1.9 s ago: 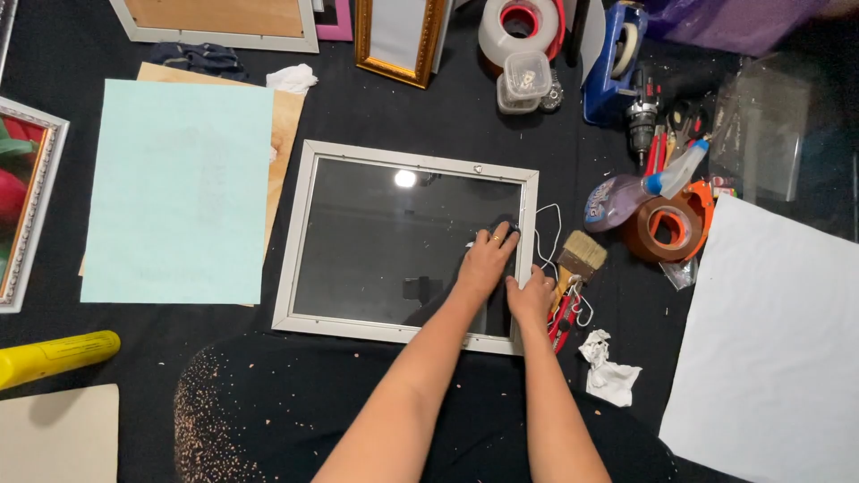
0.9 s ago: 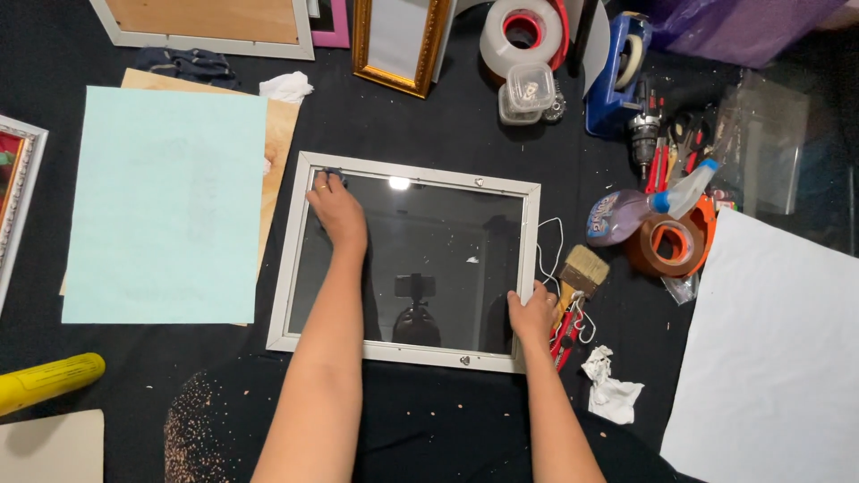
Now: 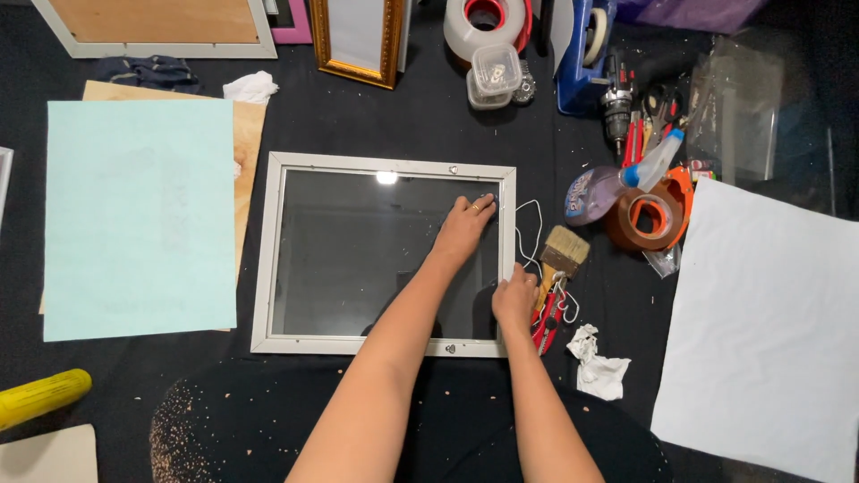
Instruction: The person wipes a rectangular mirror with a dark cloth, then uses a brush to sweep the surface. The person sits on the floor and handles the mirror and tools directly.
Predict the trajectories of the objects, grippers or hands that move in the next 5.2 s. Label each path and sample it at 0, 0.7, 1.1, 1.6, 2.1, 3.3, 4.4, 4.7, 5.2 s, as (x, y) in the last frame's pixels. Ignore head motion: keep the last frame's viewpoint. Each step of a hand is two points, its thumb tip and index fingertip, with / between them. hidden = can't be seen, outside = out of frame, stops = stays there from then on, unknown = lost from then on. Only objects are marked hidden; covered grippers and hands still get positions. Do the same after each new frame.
small dark blue wiping cloth: (479, 205) (469, 344) (473, 333) (486, 321) (439, 181) (408, 335) (393, 255) (320, 273) (504, 229)
left hand: (479, 217)/(491, 208) (470, 354)/(477, 353) (469, 341)/(473, 337) (487, 339)/(491, 337) (432, 190)/(444, 181) (393, 341)/(409, 323) (312, 265)/(296, 265) (303, 265)/(289, 272) (298, 250)/(288, 252)
right hand: (507, 283)/(518, 266) (512, 292)/(518, 269) (511, 295)/(522, 267) (511, 296)/(524, 269) (509, 291)/(524, 266) (424, 341)/(410, 328) (398, 278)/(400, 260) (339, 287)/(319, 273) (504, 249)/(509, 233)

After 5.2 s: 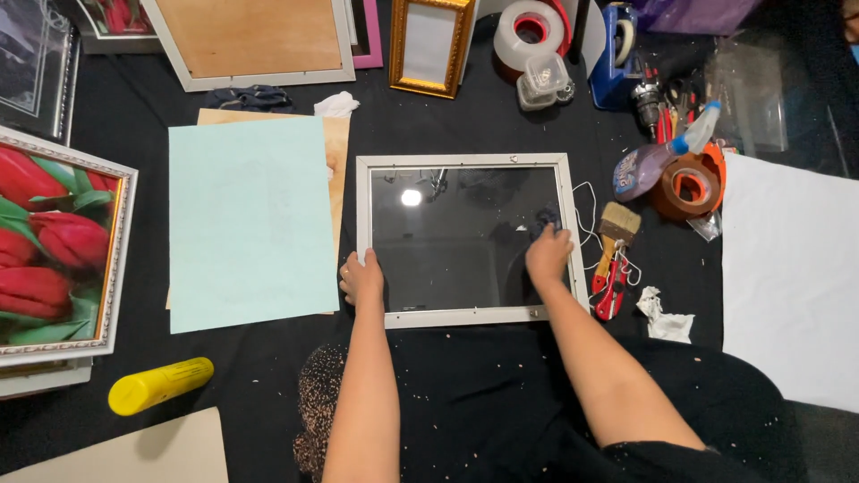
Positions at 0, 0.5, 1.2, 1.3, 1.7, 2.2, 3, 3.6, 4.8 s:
small dark blue wiping cloth: (545, 221) (378, 245) (492, 187) (452, 190) (377, 191) (498, 177) (408, 181) (510, 219) (552, 236)
left hand: (367, 250)/(354, 256) (365, 245)/(357, 250) (372, 246)/(366, 249) (376, 248)/(368, 249) (376, 264)/(364, 250) (374, 267)/(363, 253) (376, 269)/(369, 256) (374, 262)/(364, 249) (366, 232)/(363, 233)
right hand: (546, 239)/(549, 225) (400, 257)/(388, 242) (495, 207)/(500, 190) (454, 208)/(459, 189) (393, 203)/(383, 188) (512, 194)/(506, 175) (413, 201)/(413, 182) (518, 239)/(516, 217) (559, 254)/(559, 237)

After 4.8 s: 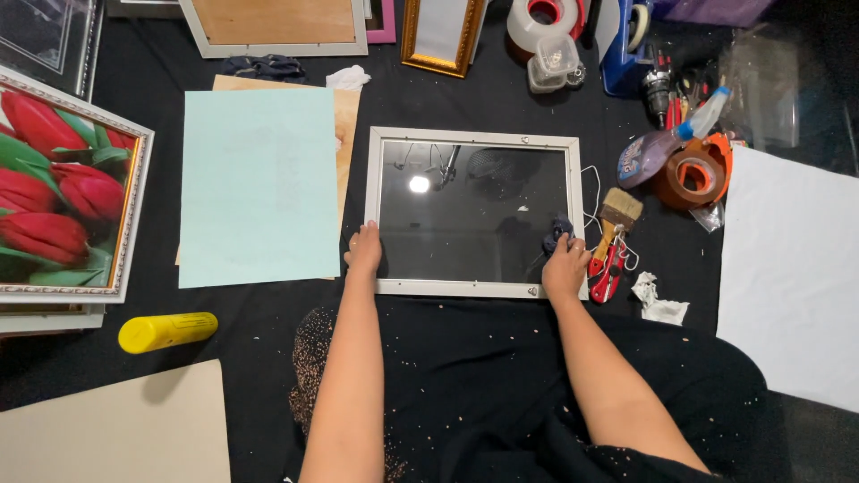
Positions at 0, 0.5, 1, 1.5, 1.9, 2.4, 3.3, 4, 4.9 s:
small dark blue wiping cloth: (557, 233) (554, 237) (458, 241) (387, 252) (385, 184) (378, 221) (403, 272) (401, 260) (393, 153)
left hand: (370, 219)/(368, 220) (379, 243)/(361, 245) (370, 254)/(367, 249) (367, 256)/(362, 246) (371, 258)/(364, 248) (369, 260)/(362, 249) (364, 260)/(360, 248) (364, 261)/(361, 248) (370, 249)/(363, 241)
right hand: (563, 252)/(564, 235) (544, 247)/(558, 240) (463, 260)/(463, 244) (397, 257)/(395, 255) (401, 182)/(392, 178) (396, 225)/(388, 217) (412, 274)/(408, 268) (415, 281)/(407, 271) (402, 160)/(397, 147)

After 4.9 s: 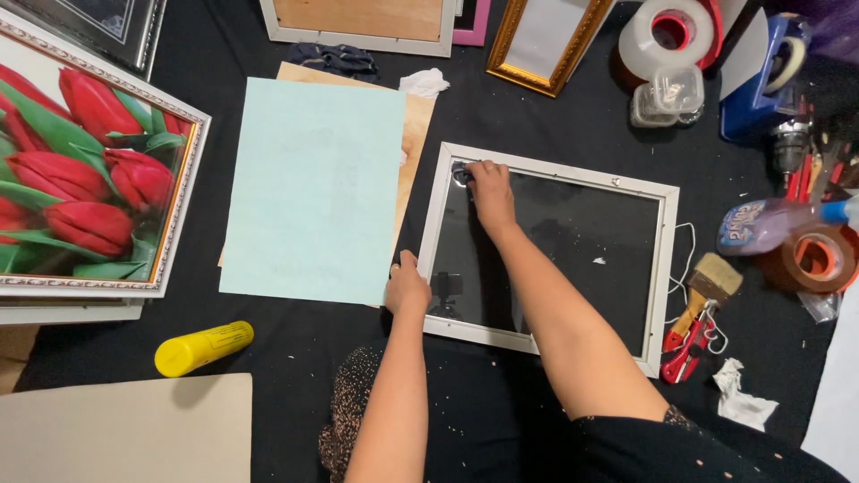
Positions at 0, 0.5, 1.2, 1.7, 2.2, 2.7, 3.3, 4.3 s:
small dark blue wiping cloth: (462, 174) (448, 217) (443, 223) (445, 225) (446, 308) (605, 276) (496, 267) (637, 313)
right hand: (470, 184)/(468, 169) (453, 235)/(451, 224) (449, 235)/(449, 231) (448, 237)/(447, 236) (449, 319)/(447, 318) (612, 293)/(611, 272) (488, 288)/(496, 267) (618, 336)/(638, 313)

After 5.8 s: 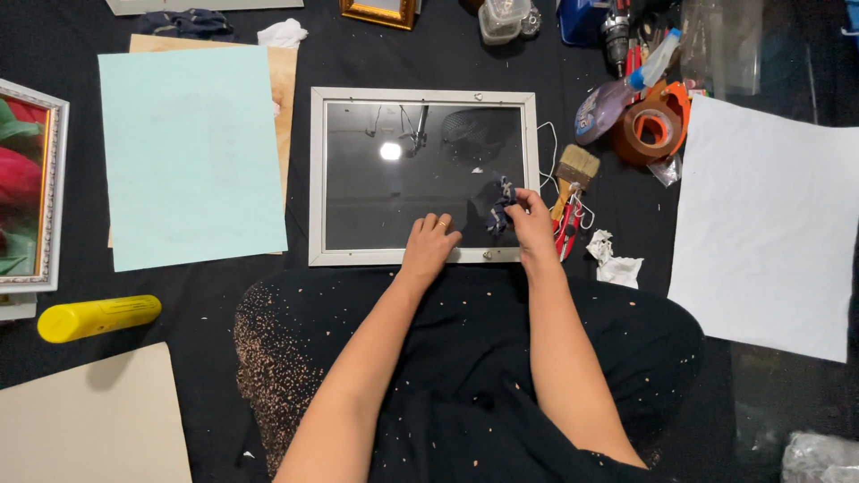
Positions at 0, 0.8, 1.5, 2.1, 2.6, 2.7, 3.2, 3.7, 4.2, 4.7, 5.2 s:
small dark blue wiping cloth: (501, 208) (487, 206) (485, 209) (494, 212) (490, 202) (471, 203) (348, 215) (511, 162) (438, 191) (349, 198) (354, 112)
left hand: (455, 238)/(451, 241) (460, 248)/(456, 247) (281, 208)/(274, 198) (253, 199)/(256, 208) (336, 221)/(325, 218) (339, 219)/(328, 217) (338, 221)/(326, 220) (335, 220)/(324, 221) (335, 215)/(326, 203) (336, 206)/(328, 172) (331, 215)/(330, 168)
right hand: (508, 208)/(510, 191) (493, 208)/(495, 194) (490, 207)/(492, 195) (503, 210)/(503, 198) (492, 216)/(495, 202) (473, 218)/(476, 205) (358, 238)/(344, 223) (525, 176)/(519, 156) (442, 207)/(440, 198) (364, 204)/(355, 198) (363, 119)/(352, 111)

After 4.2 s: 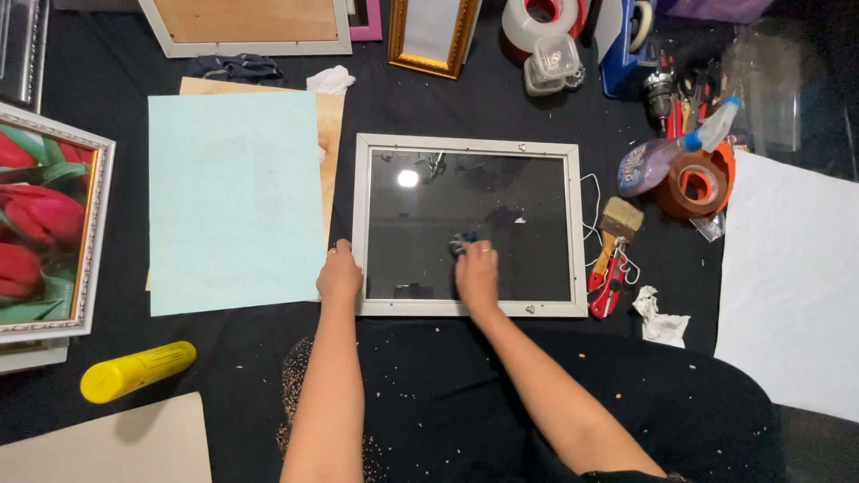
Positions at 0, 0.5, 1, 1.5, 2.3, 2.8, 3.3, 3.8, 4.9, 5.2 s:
small dark blue wiping cloth: (462, 243) (371, 249) (380, 162) (549, 166) (410, 198) (533, 208) (378, 217) (564, 232) (549, 244) (537, 245)
left hand: (357, 267)/(347, 252) (358, 258)/(352, 222) (353, 268)/(353, 219) (350, 268)/(353, 221) (354, 271)/(356, 225) (357, 263)/(358, 220) (357, 264)/(357, 222) (358, 261)/(340, 241) (349, 262)/(340, 255) (351, 277)/(342, 264)
right hand: (464, 259)/(463, 251) (385, 255)/(378, 248) (388, 170)/(378, 162) (557, 176)/(552, 165) (420, 217)/(410, 205) (531, 226)/(530, 209) (385, 249)/(372, 232) (563, 256)/(563, 236) (560, 256)/(555, 245) (540, 258)/(539, 248)

